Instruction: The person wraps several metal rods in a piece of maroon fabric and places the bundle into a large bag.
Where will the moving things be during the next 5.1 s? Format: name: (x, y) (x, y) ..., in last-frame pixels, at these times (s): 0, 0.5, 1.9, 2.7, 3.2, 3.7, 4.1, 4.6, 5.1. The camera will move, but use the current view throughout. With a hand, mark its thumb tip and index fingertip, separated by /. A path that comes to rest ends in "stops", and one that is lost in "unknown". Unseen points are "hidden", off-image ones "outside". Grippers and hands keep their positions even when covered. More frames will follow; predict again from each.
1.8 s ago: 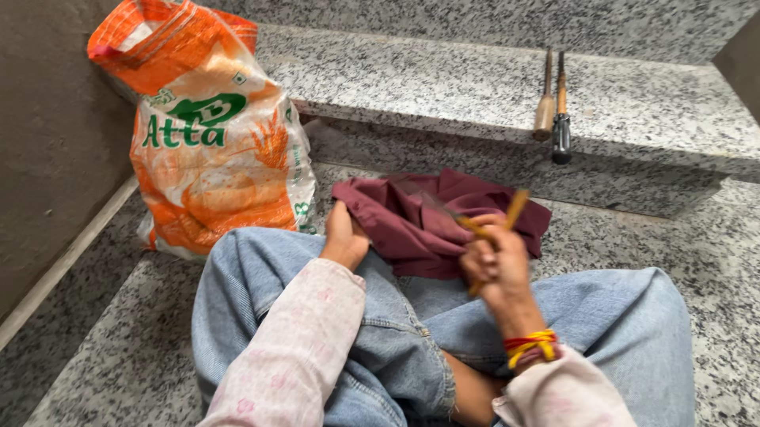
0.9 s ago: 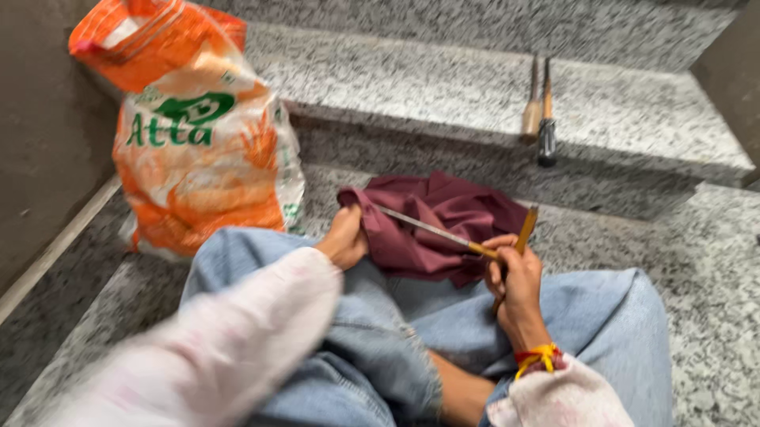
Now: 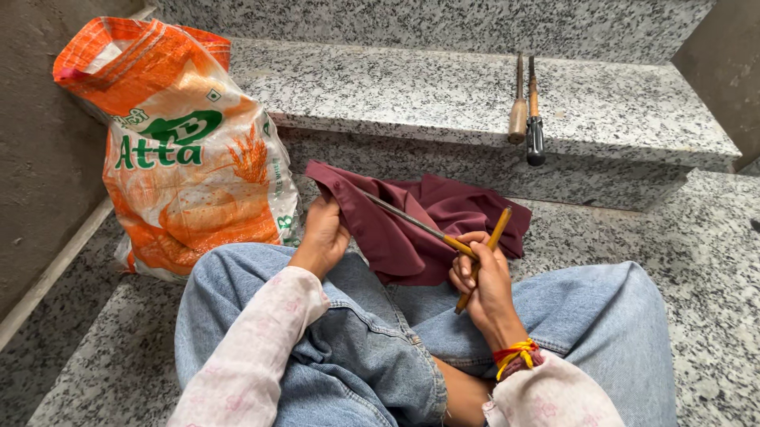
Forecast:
maroon cloth: (416, 225) (398, 220) (407, 228) (418, 229) (409, 228) (416, 229) (413, 227) (433, 232) (413, 228)
T-shaped metal wrench with yellow handle: (416, 222) (408, 216) (421, 230) (418, 231) (405, 239) (422, 244) (416, 244) (400, 227) (414, 238)
left hand: (340, 189)/(344, 184) (294, 175)/(300, 170) (326, 196)/(327, 190) (349, 203)/(354, 198) (324, 201)/(322, 194) (318, 206)/(332, 206) (314, 205)/(330, 199) (419, 245)/(427, 243) (314, 204)/(320, 200)
right hand: (473, 242)/(463, 242) (478, 243)/(468, 244) (502, 244)/(496, 237) (492, 254)/(485, 250) (480, 253)/(469, 253) (502, 253)/(494, 254) (491, 263)/(484, 263) (468, 257)/(458, 253) (490, 244)/(482, 242)

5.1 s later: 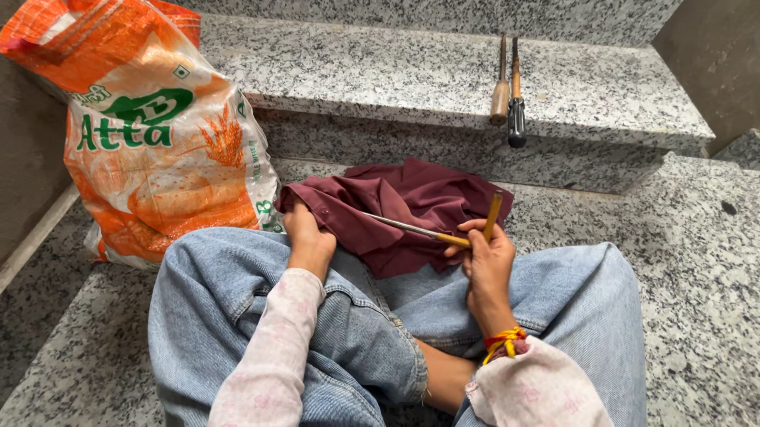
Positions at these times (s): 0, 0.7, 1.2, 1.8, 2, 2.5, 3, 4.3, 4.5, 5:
maroon cloth: (398, 215) (405, 214) (411, 219) (415, 219) (414, 220) (409, 218) (398, 219) (409, 222) (415, 223) (406, 221)
T-shaped metal wrench with yellow handle: (398, 224) (409, 223) (421, 204) (396, 216) (400, 220) (403, 219) (399, 225) (390, 237) (409, 238) (395, 239)
left hand: (297, 191)/(303, 187) (319, 183)/(336, 177) (353, 197)/(359, 200) (346, 199)/(357, 195) (362, 201)/(369, 199) (351, 196)/(361, 195) (305, 196)/(308, 187) (327, 203)/(326, 196) (371, 223)/(376, 220) (325, 205)/(323, 198)
right hand: (473, 229)/(465, 227) (483, 237)/(475, 233) (492, 238)/(490, 235) (467, 240)/(460, 238) (469, 242)/(465, 239) (475, 243)/(470, 239) (478, 247)/(472, 244) (463, 249)/(459, 239) (459, 252)/(482, 226) (472, 254)/(486, 231)

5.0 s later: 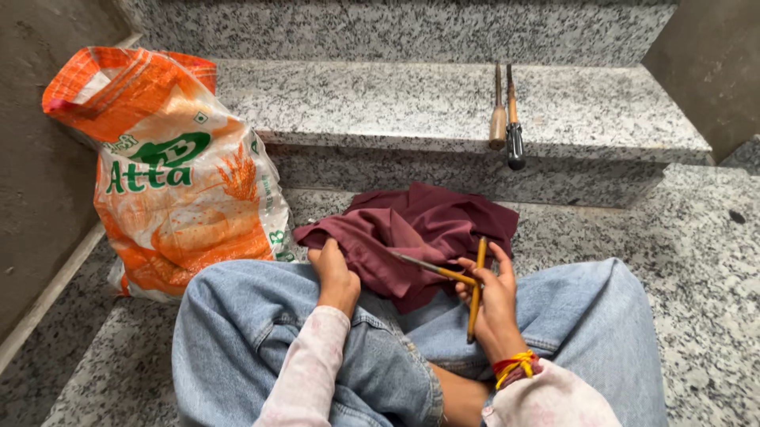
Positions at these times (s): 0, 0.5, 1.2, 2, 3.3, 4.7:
T-shaped metal wrench with yellow handle: (404, 259) (382, 269) (416, 242) (422, 242) (428, 230) (408, 234)
left hand: (334, 228)/(331, 222) (300, 235)/(298, 227) (372, 227)/(376, 221) (325, 216)/(336, 208) (295, 229)/(329, 209) (390, 228)/(399, 233)
right hand: (480, 270)/(493, 247) (449, 283)/(451, 266) (484, 258)/(481, 245) (504, 251)/(501, 236) (507, 244)/(507, 229) (494, 244)/(486, 245)

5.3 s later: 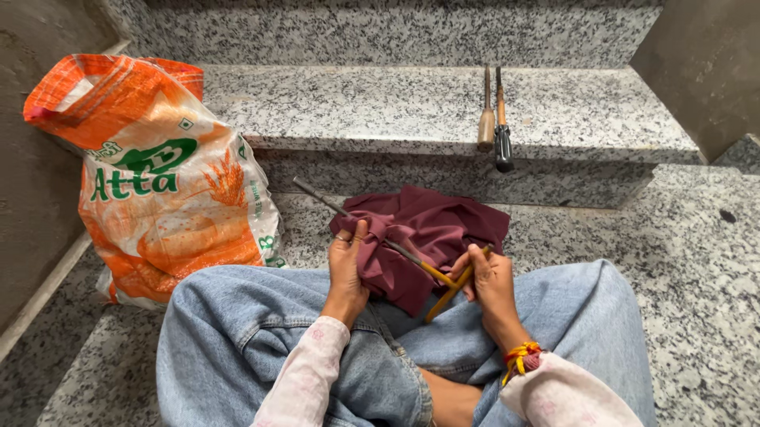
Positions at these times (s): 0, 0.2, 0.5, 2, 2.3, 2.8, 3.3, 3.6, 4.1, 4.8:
maroon cloth: (416, 243) (415, 243) (416, 242) (409, 246) (401, 246) (415, 250) (410, 244) (414, 247) (408, 251) (418, 249)
T-shaped metal wrench with yellow handle: (386, 242) (395, 229) (429, 202) (458, 172) (505, 213) (486, 232) (514, 239) (523, 234) (505, 238) (510, 242)
left hand: (362, 223)/(371, 220) (426, 261)/(429, 257) (443, 283)/(438, 278) (363, 226)/(370, 237) (323, 229)/(338, 235) (388, 243)/(393, 238) (345, 230)/(353, 227) (390, 234)/(394, 227) (338, 240)/(340, 236) (410, 248)/(411, 244)
right hand: (473, 245)/(457, 268) (474, 247)/(455, 268) (482, 244)/(460, 259) (430, 169)/(423, 179) (492, 206)/(486, 211) (474, 230)/(467, 237) (498, 239)/(488, 249) (508, 227)/(495, 234) (495, 229)/(483, 236) (513, 234)/(501, 235)

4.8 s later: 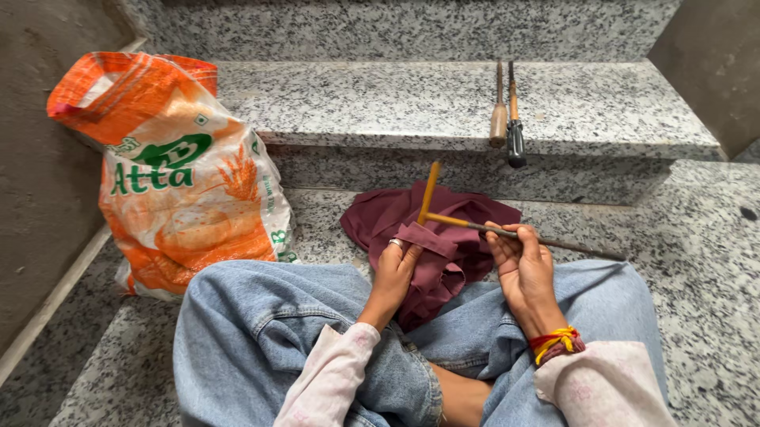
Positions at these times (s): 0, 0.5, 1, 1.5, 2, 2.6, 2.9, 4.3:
T-shaped metal wrench with yellow handle: (520, 236) (497, 245) (522, 240) (522, 236) (537, 237) (527, 239) (515, 238) (526, 242)
left hand: (420, 242)/(421, 238) (371, 223)/(382, 233) (420, 249)/(428, 247) (413, 241)/(422, 238) (414, 244)/(417, 248) (391, 228)/(403, 216) (400, 230)/(396, 209) (420, 240)/(431, 242)
right hand: (524, 228)/(511, 229) (483, 241)/(473, 249) (527, 232)/(516, 234) (524, 229)/(513, 231) (538, 229)/(528, 228) (517, 231)/(505, 232) (502, 230)/(489, 233) (527, 231)/(514, 232)

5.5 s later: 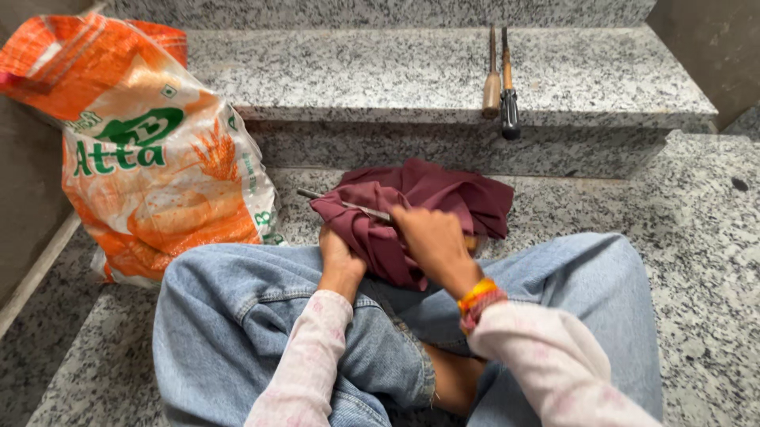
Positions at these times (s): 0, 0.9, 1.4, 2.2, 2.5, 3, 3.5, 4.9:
maroon cloth: (406, 216) (409, 218) (403, 222) (411, 220) (412, 219) (408, 217) (418, 227) (417, 225)
T-shaped metal wrench with yellow handle: (386, 217) (392, 237) (404, 211) (421, 233) (418, 235) (423, 223) (420, 222) (390, 219)
left hand: (334, 206)/(346, 199) (325, 214)/(332, 208) (328, 215)/(337, 211) (320, 215)/(333, 206) (318, 217)/(331, 209) (325, 205)/(340, 194) (408, 225)/(420, 228) (400, 218)/(407, 214)
right hand: (404, 227)/(404, 218) (434, 258)/(432, 251) (473, 198)/(466, 203) (495, 227)/(485, 227) (496, 226)/(490, 223) (500, 227)/(488, 231) (500, 227)/(487, 232) (465, 235)/(455, 228)

